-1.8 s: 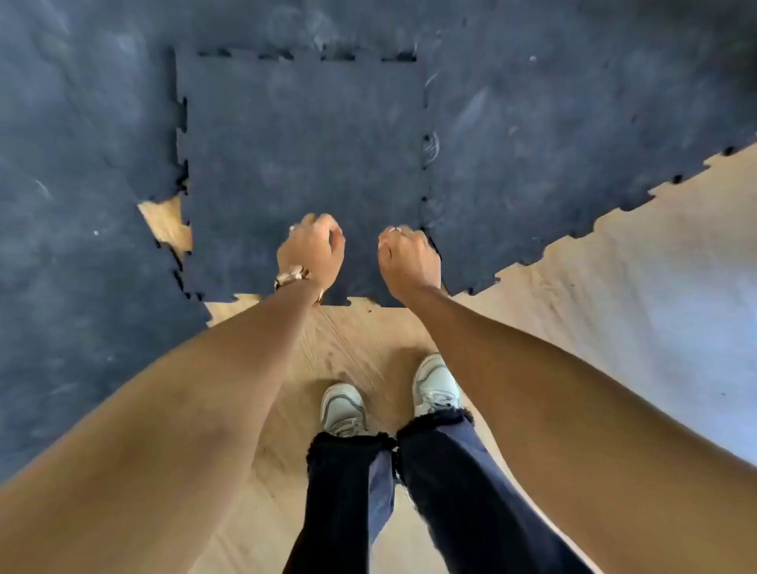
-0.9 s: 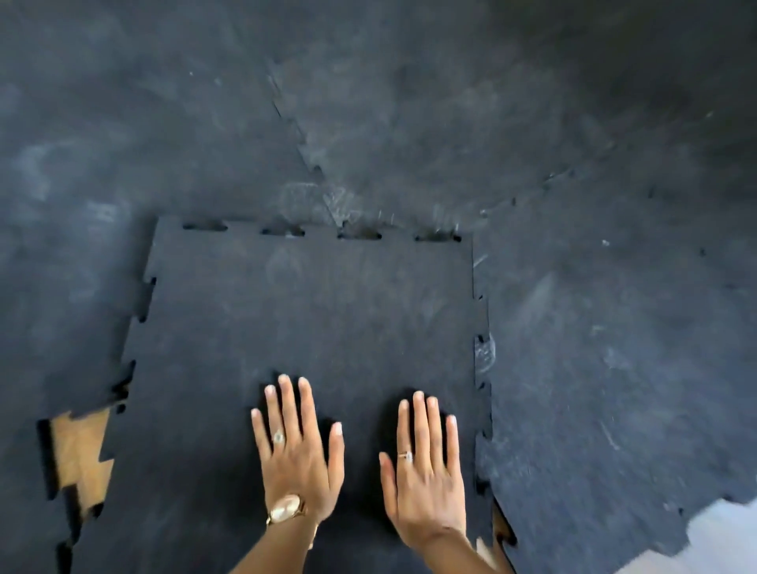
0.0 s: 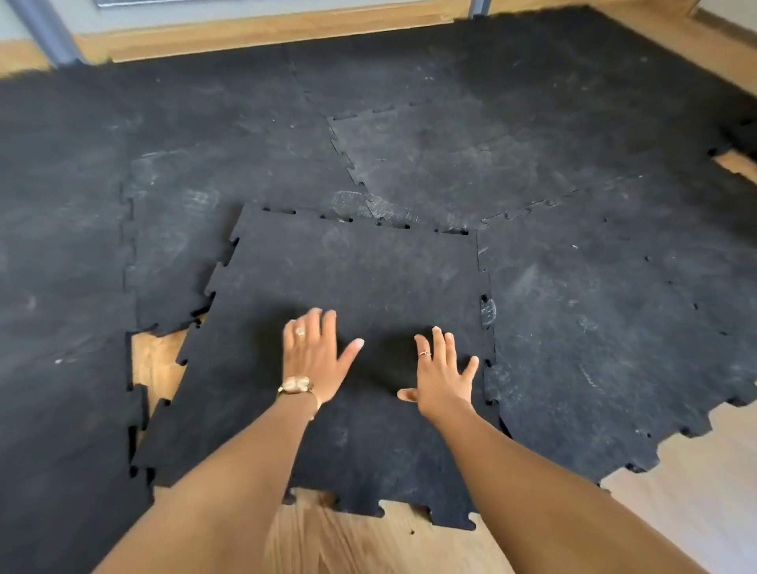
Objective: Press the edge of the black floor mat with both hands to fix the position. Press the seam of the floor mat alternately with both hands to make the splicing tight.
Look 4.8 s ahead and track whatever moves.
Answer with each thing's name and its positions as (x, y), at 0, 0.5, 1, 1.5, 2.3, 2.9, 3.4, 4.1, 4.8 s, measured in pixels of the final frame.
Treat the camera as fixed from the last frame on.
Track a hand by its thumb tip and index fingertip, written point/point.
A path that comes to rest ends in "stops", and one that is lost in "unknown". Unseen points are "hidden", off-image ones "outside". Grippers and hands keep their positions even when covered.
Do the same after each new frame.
black interlocking floor mat tile: (343, 337) (343, 342) (320, 392) (310, 419) (302, 437) (301, 415) (299, 413) (305, 414) (312, 406)
left hand: (355, 343)/(325, 317) (270, 344)/(199, 329) (228, 429)/(140, 384) (219, 493)/(135, 472) (221, 526)/(135, 543) (369, 325)/(349, 297) (385, 353)/(365, 322) (449, 391)/(461, 364) (429, 362)/(412, 322)
right hand: (398, 389)/(425, 331) (400, 391)/(477, 326) (424, 399)/(481, 362) (409, 388)/(481, 366) (410, 398)/(475, 374) (406, 365)/(456, 343) (423, 391)/(454, 358) (432, 424)/(470, 381) (514, 371)/(551, 368)

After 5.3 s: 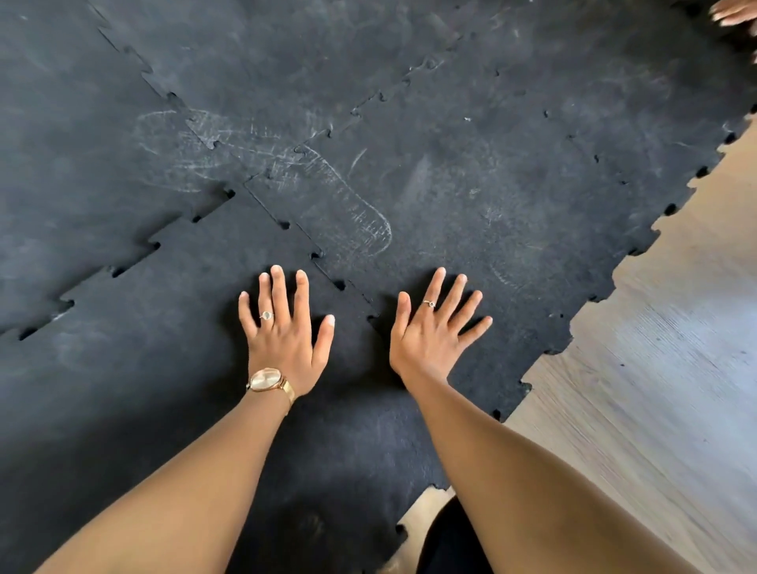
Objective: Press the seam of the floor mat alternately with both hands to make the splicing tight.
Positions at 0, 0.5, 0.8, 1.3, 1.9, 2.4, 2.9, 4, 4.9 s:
black interlocking floor mat tile: (195, 420) (204, 431) (197, 420) (196, 428) (184, 414) (192, 413) (196, 404) (195, 431) (175, 432)
left hand: (324, 317)/(294, 278) (318, 305)/(292, 275) (270, 286)/(216, 259) (268, 285)/(216, 261) (200, 263)/(140, 249) (198, 263)/(138, 247) (199, 262)/(140, 247) (198, 263)/(143, 247) (93, 307)/(36, 301)
right hand: (407, 296)/(444, 276) (411, 284)/(449, 266) (420, 274)/(451, 265) (334, 228)/(376, 204) (346, 203)/(380, 203) (260, 171)/(301, 143) (259, 215)/(290, 169) (164, 166)/(177, 124) (148, 163)/(173, 120)

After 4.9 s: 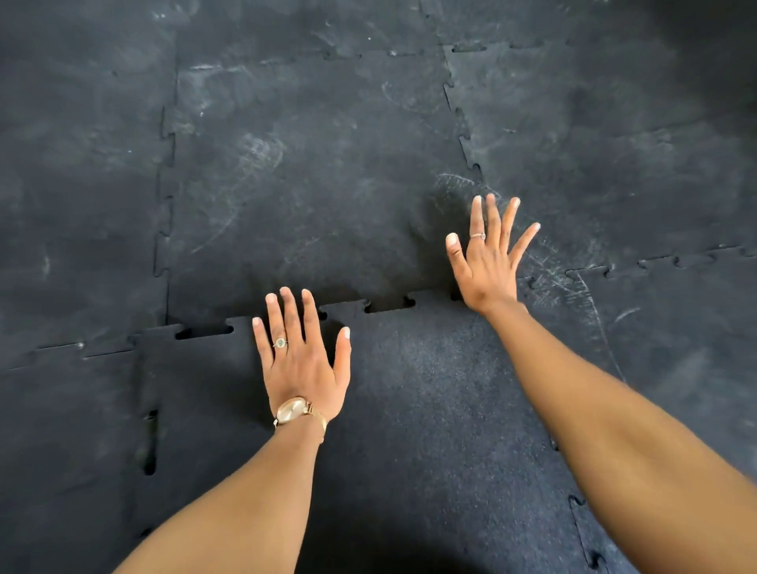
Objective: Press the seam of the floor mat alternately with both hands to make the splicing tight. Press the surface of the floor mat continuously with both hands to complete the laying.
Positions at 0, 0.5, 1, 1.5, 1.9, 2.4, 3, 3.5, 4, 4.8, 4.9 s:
black interlocking floor mat tile: (349, 497) (351, 484) (356, 475) (363, 487) (356, 464) (360, 480) (352, 474) (346, 487) (347, 473) (355, 478) (357, 483)
left hand: (340, 330)/(299, 296) (340, 329)/(298, 296) (339, 329)/(303, 293) (342, 334)/(329, 296) (343, 337)/(319, 302) (344, 339)/(319, 304) (277, 359)/(221, 313) (277, 355)/(225, 312) stops
right hand: (451, 233)/(484, 201) (396, 216)/(433, 192) (392, 220)/(405, 200) (389, 230)/(403, 211) (404, 273)/(431, 244) (390, 274)/(407, 235) (395, 272)/(417, 234) (262, 247)/(297, 185) (294, 283)/(320, 234) (310, 331)/(341, 285) (316, 335)/(343, 291)

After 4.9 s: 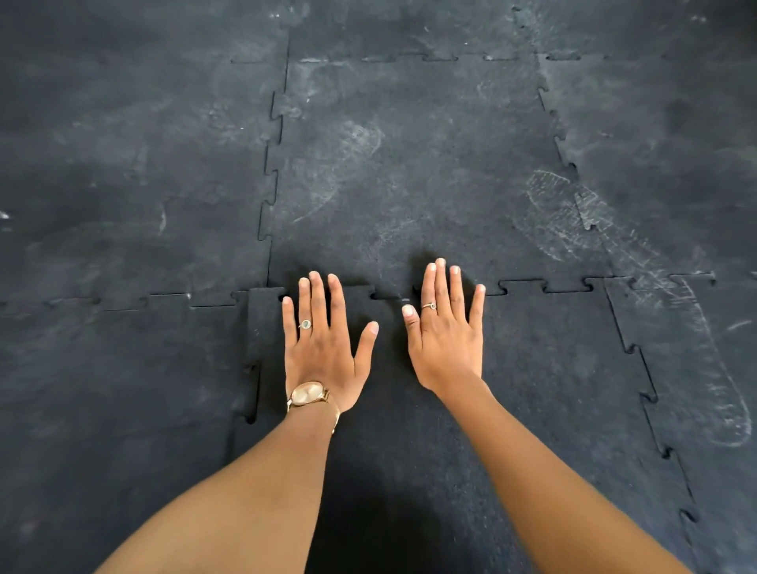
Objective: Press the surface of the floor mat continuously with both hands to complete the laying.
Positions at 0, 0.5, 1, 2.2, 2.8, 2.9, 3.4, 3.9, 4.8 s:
black interlocking floor mat tile: (450, 462) (452, 469) (443, 481) (442, 468) (437, 456) (436, 454) (442, 469) (436, 456) (454, 508)
left hand: (370, 322)/(329, 278) (364, 322)/(326, 281) (291, 361)/(246, 315) (251, 352)/(201, 321) (272, 355)/(206, 323) (266, 352)/(204, 324) (261, 352)/(204, 321) (261, 351)/(205, 321) (257, 352)/(228, 305)
right hand: (413, 308)/(439, 270) (404, 330)/(427, 292) (402, 325)/(424, 289) (288, 268)/(314, 225) (211, 252)/(223, 211) (211, 251)/(225, 212) (312, 346)/(339, 297) (287, 249)/(320, 280) (341, 442)/(375, 397)

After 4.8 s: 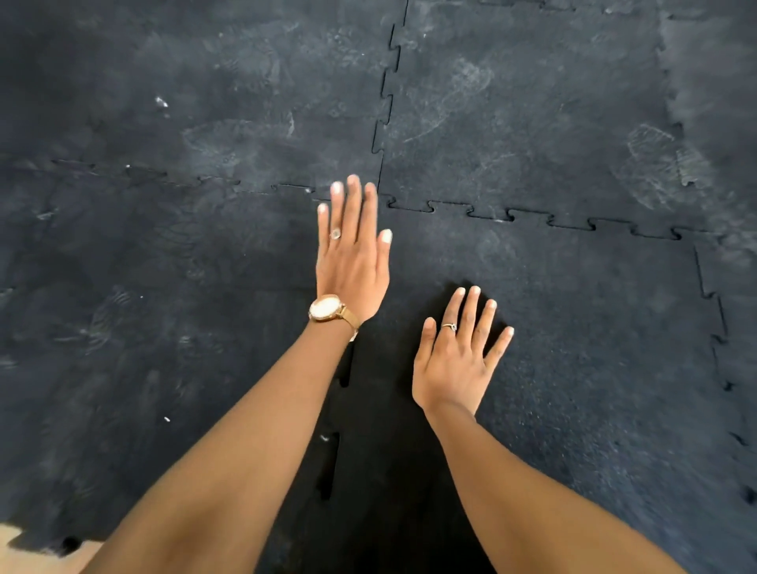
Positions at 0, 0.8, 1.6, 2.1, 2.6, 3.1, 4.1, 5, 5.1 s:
black interlocking floor mat tile: (532, 379) (526, 372) (536, 382) (542, 378) (548, 376) (544, 367) (540, 382) (529, 376) (529, 375)
left hand: (381, 229)/(363, 187) (422, 288)/(413, 238) (405, 348)/(393, 294) (394, 384)/(364, 328) (397, 445)/(360, 388) (373, 408)/(321, 353) (327, 416)/(328, 300) (318, 435)/(338, 327) (315, 430)/(338, 326)
right hand: (435, 321)/(465, 294) (449, 357)/(477, 325) (454, 357)/(478, 324) (455, 358)/(478, 325) (455, 358)/(477, 325) (450, 364)/(478, 332) (286, 519)/(419, 405) (292, 556)/(422, 415) (294, 552)/(423, 415)

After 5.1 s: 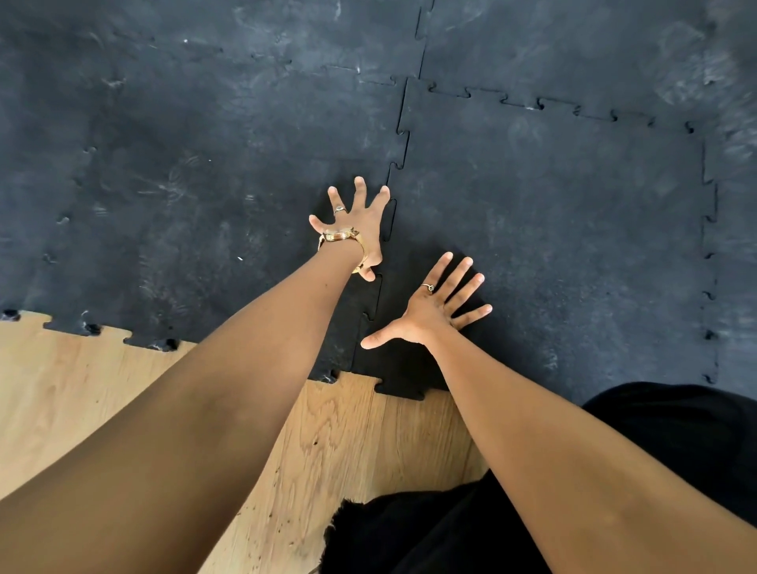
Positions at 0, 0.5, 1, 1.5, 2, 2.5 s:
left hand: (362, 273)/(383, 190) (362, 271)/(385, 189) (371, 352)/(389, 237) (364, 353)/(393, 228) (359, 355)/(387, 232) (387, 348)/(391, 230)
right hand: (352, 344)/(454, 256) (354, 342)/(456, 254) (412, 374)/(476, 255) (415, 372)/(471, 265) (411, 367)/(470, 261) (423, 366)/(478, 258)

